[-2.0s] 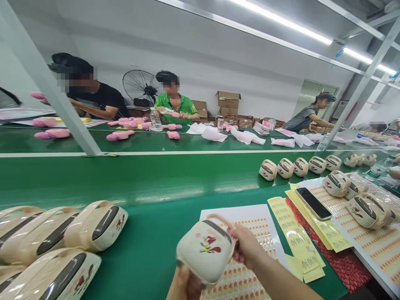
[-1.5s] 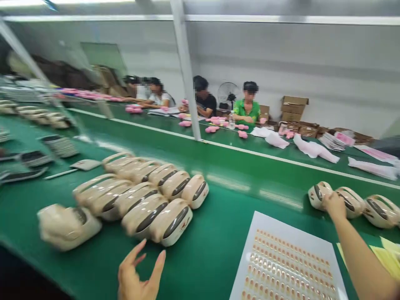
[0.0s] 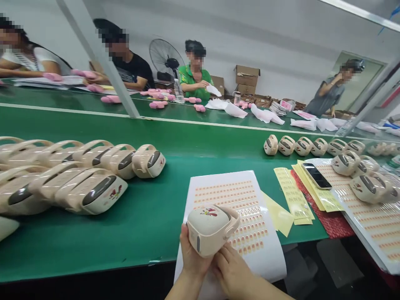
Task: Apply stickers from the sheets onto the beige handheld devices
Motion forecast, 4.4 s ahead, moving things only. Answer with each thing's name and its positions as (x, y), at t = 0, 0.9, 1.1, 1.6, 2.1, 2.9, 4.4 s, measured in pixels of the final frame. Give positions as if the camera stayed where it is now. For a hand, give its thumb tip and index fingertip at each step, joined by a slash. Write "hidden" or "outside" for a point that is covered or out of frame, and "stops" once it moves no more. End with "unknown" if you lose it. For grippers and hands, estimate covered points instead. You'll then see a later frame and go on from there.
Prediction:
beige handheld device: (211, 228) (213, 231) (213, 245) (210, 271) (217, 263) (212, 232) (222, 232)
left hand: (187, 224)/(199, 213) (192, 215)/(209, 206) (190, 230)/(213, 217) (192, 263)/(215, 244) (192, 244)/(217, 228) (190, 230)/(200, 213) (201, 228)/(215, 215)
right hand: (217, 269)/(205, 254) (262, 243)/(255, 230) (267, 247)/(256, 234) (249, 257)/(256, 229) (264, 244)/(257, 232) (251, 255)/(249, 264) (248, 207)/(246, 209)

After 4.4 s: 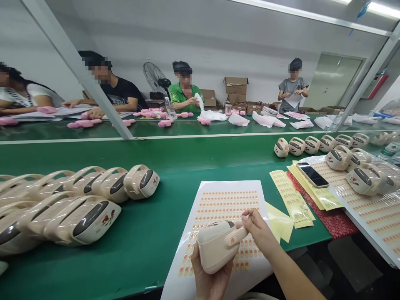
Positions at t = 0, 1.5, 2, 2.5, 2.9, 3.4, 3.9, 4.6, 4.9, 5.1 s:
beige handheld device: (219, 245) (227, 246) (224, 229) (254, 147) (264, 148) stops
beige handheld device: (141, 182) (141, 182) (141, 182) (164, 188) (184, 193) (221, 228) (211, 234) (212, 236) (211, 236) (209, 235)
left hand: (197, 244)/(210, 229) (228, 274)/(228, 221) (225, 270)/(220, 208) unknown
right hand: (243, 215)/(243, 218) (233, 246)/(232, 216) (230, 207)/(235, 217) (255, 145)/(257, 145) (223, 175)/(220, 158) (231, 207)/(226, 218) (248, 269)/(238, 264) (231, 231)/(233, 236) (229, 230)/(235, 236) (228, 231)/(234, 233)

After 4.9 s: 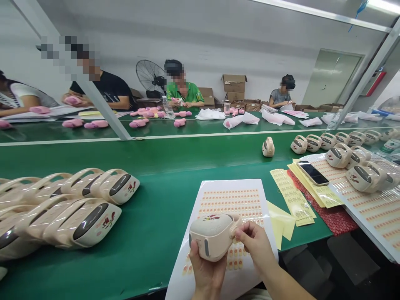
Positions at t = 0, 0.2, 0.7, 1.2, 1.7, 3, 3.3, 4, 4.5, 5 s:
beige handheld device: (213, 235) (212, 235) (211, 233) (207, 234) (209, 233) (224, 256) (224, 255) (230, 230) (259, 146) (263, 145)
left hand: (192, 237)/(199, 221) (192, 236)/(197, 221) (191, 233)/(199, 217) (187, 235)/(193, 220) (191, 232)/(201, 217) (215, 285)/(224, 230) (214, 284)/(224, 229) (228, 258)/(217, 214) unknown
right hand: (232, 230)/(237, 236) (231, 230)/(237, 232) (233, 226)/(237, 231) (231, 227)/(232, 233) (233, 239)/(227, 221) (235, 242)/(223, 220) (234, 242)/(224, 224) (231, 221)/(233, 223) (261, 146)/(263, 147) (262, 148)/(268, 144)

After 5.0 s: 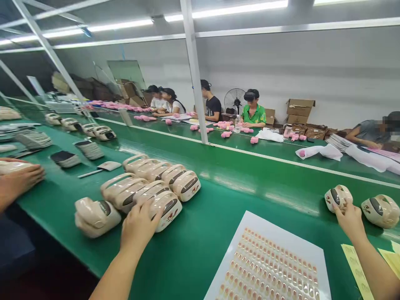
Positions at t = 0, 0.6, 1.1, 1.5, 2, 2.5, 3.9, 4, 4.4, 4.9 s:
beige handheld device: (338, 200) outside stops
beige handheld device: (162, 210) outside outside outside outside outside outside outside outside outside
left hand: (161, 203)/(156, 197) (223, 289)/(226, 237) outside/(234, 272) outside/(223, 277) outside/(224, 284) outside/(229, 291) outside/(232, 291) outside/(233, 293) outside outside
right hand: (334, 202)/(343, 198) (244, 285)/(235, 266) outside unknown

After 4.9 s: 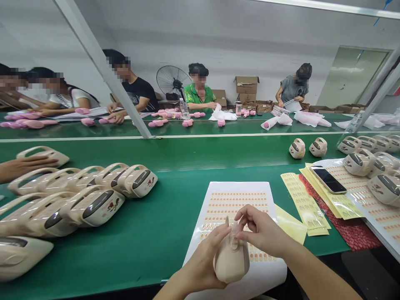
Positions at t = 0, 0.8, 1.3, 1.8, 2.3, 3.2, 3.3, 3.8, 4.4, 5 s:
beige handheld device: (231, 255) (227, 253) (234, 211) (278, 152) (289, 152) stops
beige handheld device: (137, 181) (137, 181) (137, 181) (133, 178) (191, 200) (201, 248) (200, 251) (205, 246) (209, 246) (212, 247)
right hand: (238, 237)/(235, 224) (236, 244)/(232, 213) (245, 192)/(247, 195) (280, 143)/(283, 148) (213, 185)/(213, 172) (234, 267)/(229, 263) (234, 267)/(228, 264) (238, 247)/(241, 250) (230, 238)/(231, 246) (232, 235)/(241, 225)

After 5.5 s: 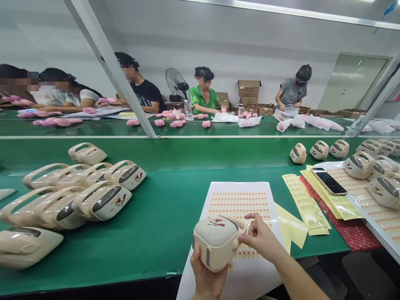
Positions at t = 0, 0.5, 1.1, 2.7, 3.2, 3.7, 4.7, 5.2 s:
beige handheld device: (217, 242) (234, 260) (233, 256) hidden (291, 154) stops
beige handheld device: (104, 201) (104, 201) (104, 201) (99, 199) (163, 212) (216, 237) (209, 239) (207, 244)
left hand: (197, 245)/(205, 222) (229, 287)/(232, 236) (226, 285)/(229, 232) (99, 195)/(71, 193) (158, 197)/(150, 184) (201, 244)/(190, 207) (194, 237)/(202, 228) (191, 243)/(199, 231)
right hand: (238, 234)/(245, 219) (239, 246)/(233, 225) (239, 245)/(236, 236) unknown

